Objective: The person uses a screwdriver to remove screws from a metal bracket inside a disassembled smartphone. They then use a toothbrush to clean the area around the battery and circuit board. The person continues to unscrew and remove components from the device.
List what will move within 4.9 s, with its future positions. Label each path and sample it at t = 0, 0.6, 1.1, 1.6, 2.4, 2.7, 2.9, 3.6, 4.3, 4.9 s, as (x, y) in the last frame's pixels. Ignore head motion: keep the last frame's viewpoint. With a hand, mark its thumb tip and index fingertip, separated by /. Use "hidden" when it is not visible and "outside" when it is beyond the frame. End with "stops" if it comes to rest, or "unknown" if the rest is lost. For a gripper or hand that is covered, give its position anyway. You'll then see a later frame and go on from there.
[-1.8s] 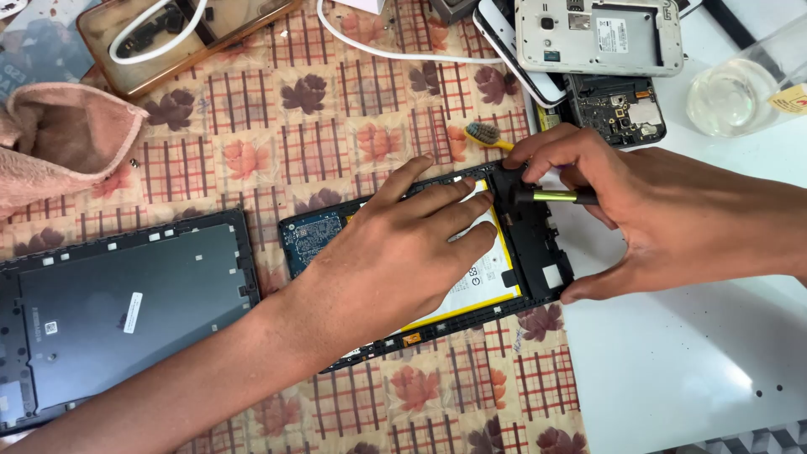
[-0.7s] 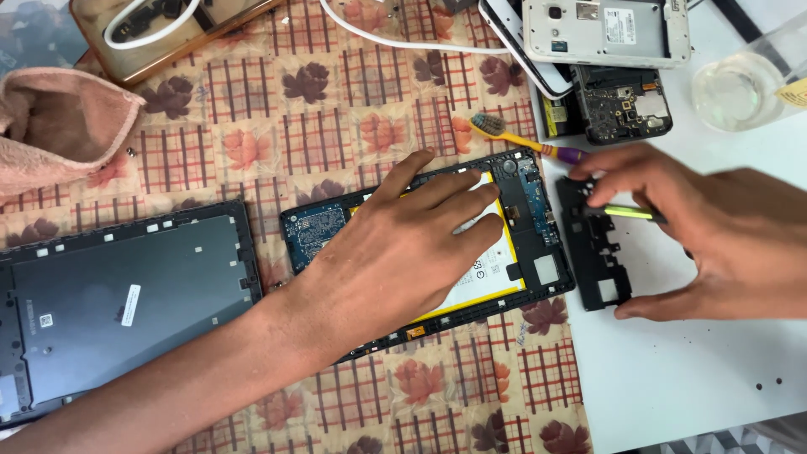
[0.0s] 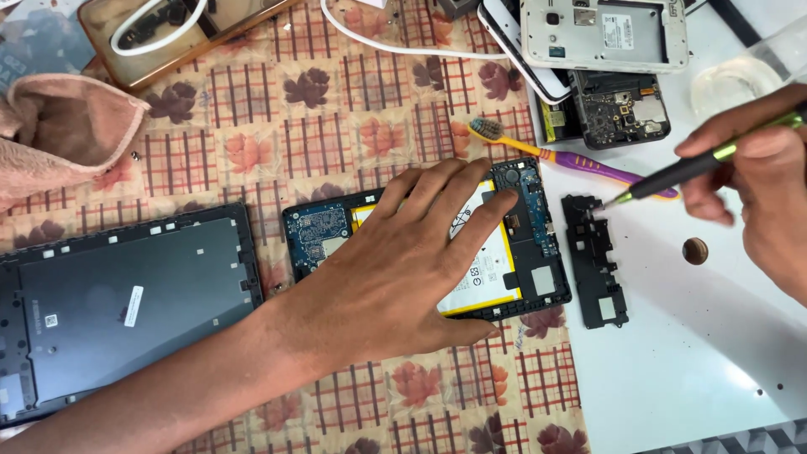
green and black screwdriver: (700, 164) (668, 248) (604, 331) (597, 338) (577, 319) (583, 316) (625, 283) (558, 222) (546, 244) (546, 244)
small blue circuit board: (538, 212) (538, 212) (538, 212) (538, 212) (545, 213) (538, 218) (538, 218) (538, 218) (563, 197) (529, 258)
left hand: (487, 341)/(501, 195) (488, 355)/(515, 270) (488, 354)/(517, 268) (490, 352)/(521, 267) (493, 349)/(519, 267) (491, 346)/(519, 266) (490, 354)/(522, 269) (494, 349)/(517, 272) (492, 341)/(500, 189) (498, 268)/(523, 222)
right hand: (739, 118)/(687, 155) (705, 264)/(682, 243) (593, 358)/(602, 332) (598, 376)/(603, 351) (582, 335)/(594, 321) (579, 344)/(587, 330) (582, 347)/(602, 310) (561, 274)/(568, 240) (613, 219)/(623, 205) (529, 340)/(567, 291)

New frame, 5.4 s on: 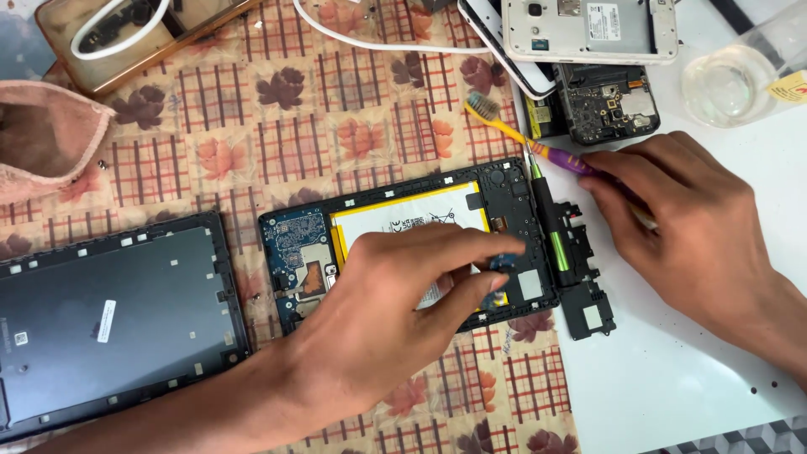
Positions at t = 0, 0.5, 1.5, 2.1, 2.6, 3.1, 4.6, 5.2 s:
small blue circuit board: (502, 267) (407, 253) (389, 267) (388, 269) (386, 260) (396, 258) (427, 317) (404, 285)
yellow and purple toothbrush: (564, 159) (589, 185) (506, 290) (507, 298) (511, 278) (499, 265) (536, 238) (520, 262)
left hand: (497, 282)/(517, 246) (411, 248)/(432, 217) (402, 331)/(377, 227) (407, 340)/(376, 237) (422, 365)/(412, 301) (407, 366)/(397, 321) (383, 319)/(400, 296) (430, 370)/(421, 315)
right hand: (598, 189)/(598, 166) (597, 197)/(622, 175) (560, 307)/(534, 292) (561, 306)/(541, 295) (569, 287)/(546, 274) (554, 266)/(525, 259) (596, 254)/(587, 228) (565, 277)/(561, 249)

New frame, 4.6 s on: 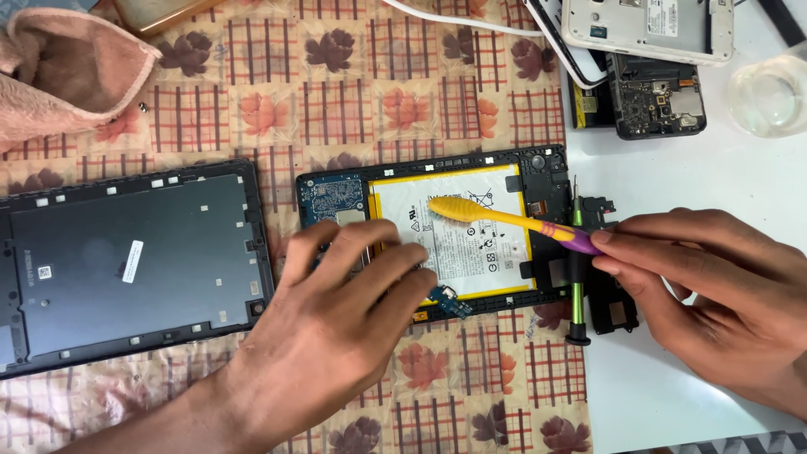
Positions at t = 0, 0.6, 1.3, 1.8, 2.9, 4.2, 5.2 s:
small blue circuit board: (446, 300) (424, 266) (425, 260) (430, 264) (438, 274) (404, 255) (567, 336)
yellow and purple toothbrush: (561, 233) (543, 257) (537, 300) (533, 290) (632, 154) (601, 184) (601, 184)
left hand: (397, 300)/(418, 278) (440, 355)/(438, 299) (438, 337)/(422, 278) (438, 340)/(425, 260) (417, 358)/(425, 340) (360, 249)/(358, 243) (449, 399)/(469, 401)
right hand: (618, 255)/(614, 228) (583, 276)/(584, 247) (591, 308)/(572, 302) (592, 291)/(569, 291) (660, 188)/(662, 159) (752, 244)/(713, 231) (632, 336)/(642, 304)

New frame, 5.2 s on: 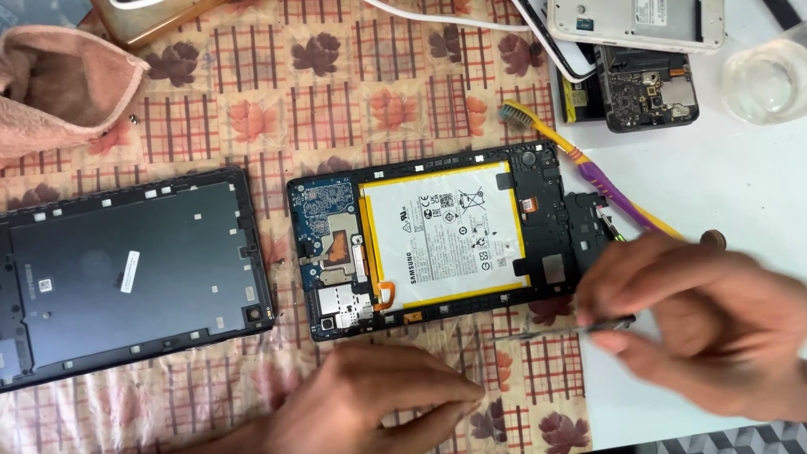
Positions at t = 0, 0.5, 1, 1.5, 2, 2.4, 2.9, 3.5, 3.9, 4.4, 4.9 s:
small blue circuit board: (567, 330) (623, 143) (562, 185) (550, 193) (555, 199) (552, 196) (556, 204) (556, 217) (552, 214) (549, 206) (546, 204)
left hand: (451, 396)/(471, 398) (457, 403)/(473, 392) (453, 399)/(467, 382) (451, 404)/(464, 382) (451, 399)/(466, 383) (450, 399)/(464, 384) (448, 400)/(465, 382) (448, 403)/(459, 384) stops
right hand: (633, 328)/(641, 296) (667, 145)/(722, 75) (597, 164)/(625, 95) (556, 259)/(550, 152) (571, 257)/(553, 175) (568, 247)/(573, 124) (567, 255)/(557, 163) (583, 250)/(551, 203) (577, 256)/(561, 214) (577, 258)/(565, 225) (592, 266)/(565, 250)

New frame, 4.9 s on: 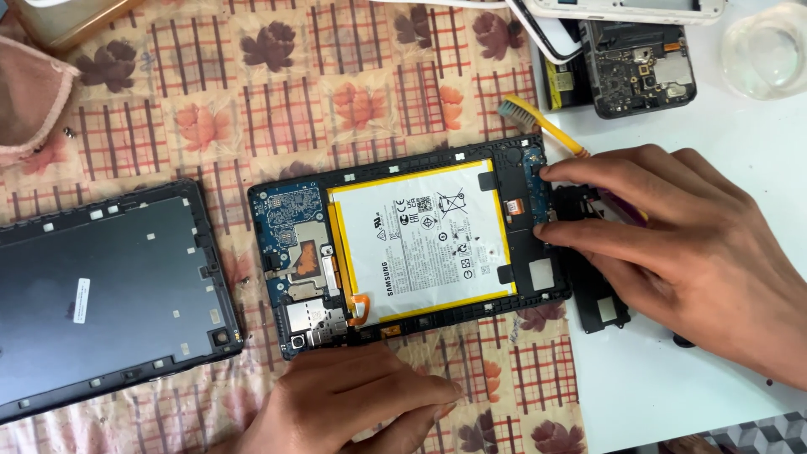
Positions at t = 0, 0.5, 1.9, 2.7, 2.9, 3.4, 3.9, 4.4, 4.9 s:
black plastic cover bracket: (594, 272) (588, 258) (576, 212) (536, 224) (540, 221) (535, 218) (532, 224) stops
right hand: (587, 255)/(558, 240) (607, 314)/(575, 145) (608, 143)/(617, 117) (556, 302)/(519, 160) (567, 308)/(529, 150) (544, 299)/(530, 146) (547, 315)/(516, 155) (560, 300)/(549, 245) (558, 304)/(539, 265)

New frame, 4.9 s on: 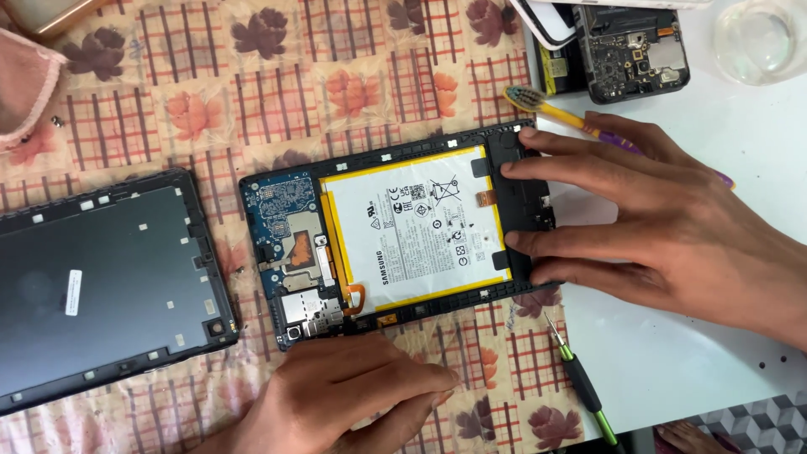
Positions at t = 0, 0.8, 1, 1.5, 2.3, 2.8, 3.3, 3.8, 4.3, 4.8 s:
green and black screwdriver: (583, 385) (583, 385) (583, 385) (577, 188) (499, 143) (661, 116) (622, 146) (594, 151) (642, 115) (629, 180)
left hand: (433, 396)/(438, 378) (432, 387)/(439, 374) (429, 384)/(439, 374) (430, 384)/(443, 368) (448, 393)/(450, 378) (445, 400)/(450, 388) (443, 412)/(449, 399) (440, 418)/(447, 399) (441, 426)/(448, 400) (440, 434)/(446, 406)
right hand: (555, 293)/(535, 254) (575, 347)/(521, 287) (623, 418)/(579, 395) (574, 235)/(597, 174) (510, 164)/(609, 61) (643, 129)/(646, 120) (625, 150)/(697, 61) (599, 159)/(676, 76) (642, 136)/(746, 48) (642, 201)/(682, 93)

